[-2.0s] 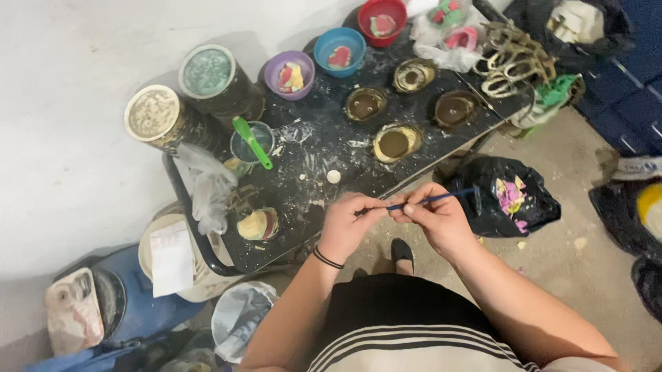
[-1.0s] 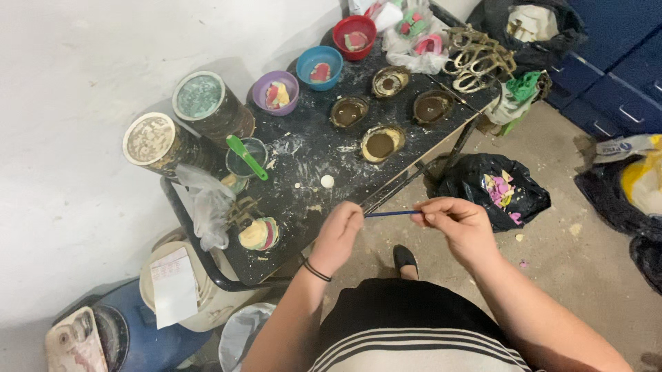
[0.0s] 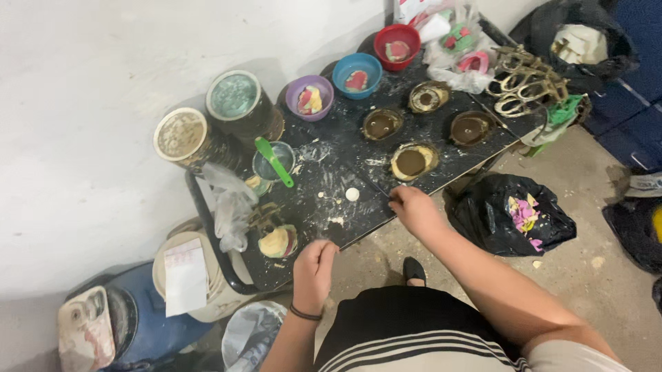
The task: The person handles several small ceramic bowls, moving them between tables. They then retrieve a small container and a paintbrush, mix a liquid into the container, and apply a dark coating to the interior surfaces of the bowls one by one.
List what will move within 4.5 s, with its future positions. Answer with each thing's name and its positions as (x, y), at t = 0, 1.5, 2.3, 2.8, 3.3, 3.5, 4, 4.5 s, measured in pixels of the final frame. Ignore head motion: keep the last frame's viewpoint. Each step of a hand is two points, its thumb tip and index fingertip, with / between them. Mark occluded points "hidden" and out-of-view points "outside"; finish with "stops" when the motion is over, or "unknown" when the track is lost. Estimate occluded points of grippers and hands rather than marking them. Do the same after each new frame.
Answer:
left hand: (331, 247)/(338, 257) (358, 266)/(347, 263) (369, 275)/(361, 268) (378, 274)/(373, 268) (385, 271)/(381, 266) (384, 269)/(380, 265) (374, 256)/(370, 255) (458, 235)/(450, 234)
right hand: (392, 205)/(392, 197) (389, 217)/(386, 210) (381, 234)/(394, 222) (386, 238)/(394, 223) (386, 239)/(395, 224) (387, 236)/(396, 221) (425, 254)/(413, 232) (498, 219)/(492, 213)

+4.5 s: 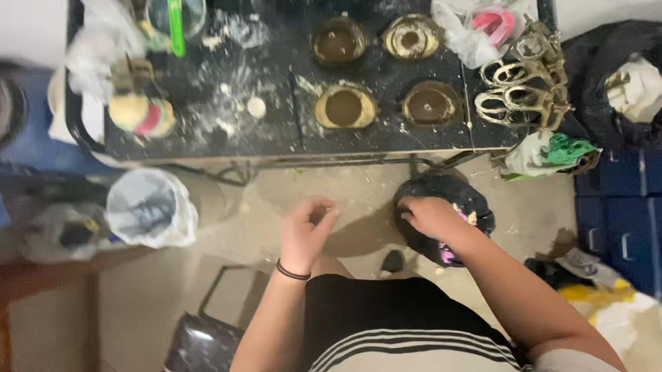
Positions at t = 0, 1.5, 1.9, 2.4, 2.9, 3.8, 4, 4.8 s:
small metal brush ferrule: hidden hidden hidden (368, 180) (355, 187) (318, 206) hidden hidden
left hand: (335, 210)/(331, 206) (349, 254)/(348, 222) (335, 261)/(332, 253) (318, 244)/(317, 239) (315, 256)/(313, 252) (297, 223)/(292, 213) (275, 244)/(277, 234) (185, 184)/(194, 167)
right hand: (405, 217)/(406, 208) (445, 207)/(438, 191) (387, 197)/(390, 193) (374, 182)/(377, 181) (355, 185)/(367, 186) (310, 215)/(311, 211) (296, 241)/(295, 237) (295, 86)/(301, 87)

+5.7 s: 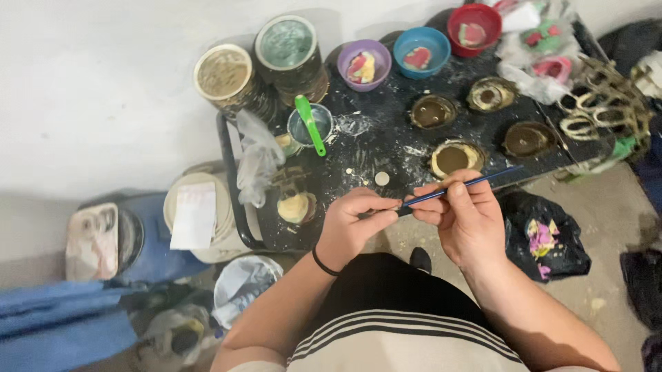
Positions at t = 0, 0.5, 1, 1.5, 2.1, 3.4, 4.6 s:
blue-handled paintbrush: (450, 189) (455, 240) (489, 262) (545, 237) (537, 208) hidden (411, 183)
oval brass flask bowl with yellow plaster: (457, 159) (457, 159) (457, 159) (457, 159) (457, 159) (390, 179) (349, 206)
small metal brush ferrule: (396, 207) (397, 228) (432, 232) (475, 219) (478, 190) hidden hidden
left hand: (397, 216)/(394, 199) (399, 242)/(399, 232) (432, 242)/(426, 232) (488, 229)/(482, 227) (465, 221)/(459, 192) (351, 174)/(389, 145) (314, 192)/(355, 184)
right hand: (457, 185)/(447, 184) (439, 240)/(440, 234) (437, 254)/(452, 246) (501, 230)/(512, 225) (499, 195)/(507, 191) (437, 177)/(429, 149) (391, 178)/(390, 181)

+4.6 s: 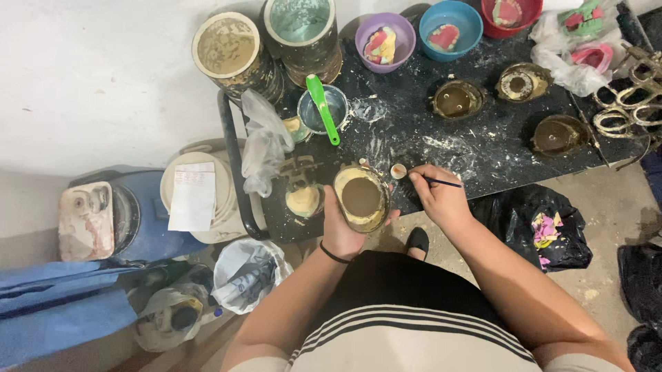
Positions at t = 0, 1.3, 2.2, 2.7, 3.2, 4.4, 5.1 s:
blue-handled paintbrush: (432, 180) (455, 211) (472, 156) (479, 130) (456, 129) (491, 146) hidden
oval brass flask bowl with yellow plaster: (362, 198) (391, 192) (463, 165) (481, 157) stops
small metal brush ferrule: hidden hidden (476, 118) (473, 119) (449, 124) (479, 129) hidden
left hand: (327, 183)/(371, 176) (369, 172)/(394, 169) (427, 200)/(424, 157) (412, 207)/(423, 189) (412, 207)/(422, 194) (360, 157)/(402, 120) (417, 184)/(423, 180)
right hand: (412, 173)/(411, 176) (425, 200)/(414, 199) (464, 193)/(468, 153) (475, 178)/(463, 140) (449, 167)/(451, 136) (630, 198)/(564, 147) (495, 146)/(482, 129)

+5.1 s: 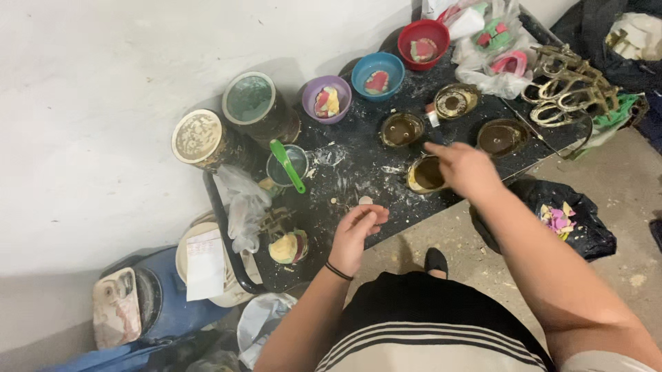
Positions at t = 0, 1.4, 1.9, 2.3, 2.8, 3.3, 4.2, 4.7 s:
blue-handled paintbrush: hidden (400, 203) (394, 207) (403, 212) (391, 231) (397, 255) (410, 261) (411, 260)
oval brass flask bowl with yellow plaster: (428, 174) (323, 237) (333, 240) (343, 235) (365, 234) (371, 232) (379, 228) (379, 228)
left hand: (376, 213)/(382, 208) (292, 235)/(324, 210) (302, 235)/(335, 213) (316, 218)/(345, 200) (339, 221)/(363, 209) (346, 217)/(372, 207) (357, 212)/(381, 208) (357, 208)/(380, 204)
right hand: (442, 162)/(426, 150) (388, 201)/(380, 199) (385, 206)/(379, 205) (384, 207)/(374, 209) (367, 224)/(357, 223) (373, 244)/(363, 242) (393, 252)/(395, 257) (388, 258)/(381, 260)

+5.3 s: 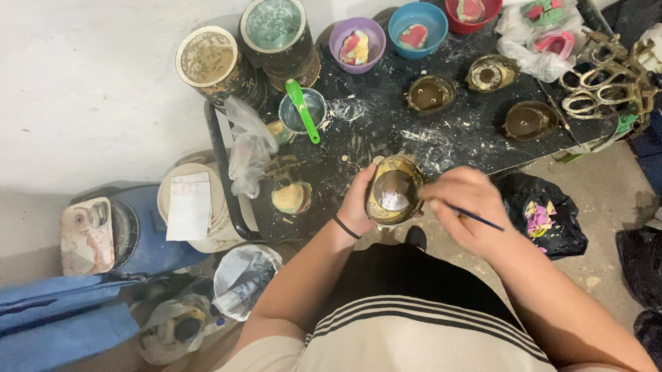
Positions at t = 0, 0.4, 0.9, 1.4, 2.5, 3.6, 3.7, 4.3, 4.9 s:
blue-handled paintbrush: (455, 209) (460, 166) (410, 171) (400, 196) (421, 224) (427, 220) (444, 201) (406, 170) (419, 199)
oval brass flask bowl with yellow plaster: (395, 190) (367, 178) (346, 179) (360, 180) (371, 184) (367, 178) (364, 177) (347, 175) (358, 174)
small metal brush ferrule: hidden (422, 151) (396, 174) (367, 200) hidden hidden hidden hidden hidden
left hand: (378, 161)/(410, 162) (349, 154)/(370, 152) (322, 166)/(343, 154) (332, 165)/(357, 157) (349, 171)/(372, 164) (356, 173)/(355, 146) (358, 177)/(355, 144) (365, 196)/(339, 155) (372, 204)/(345, 149)
right hand: (430, 204)/(420, 200) (454, 166)/(446, 158) (399, 170)/(396, 165) (380, 195)/(377, 200) (399, 218)/(397, 222) (406, 211)/(404, 212) (421, 190)/(410, 184) (395, 169)/(394, 165) (395, 191)/(392, 194)

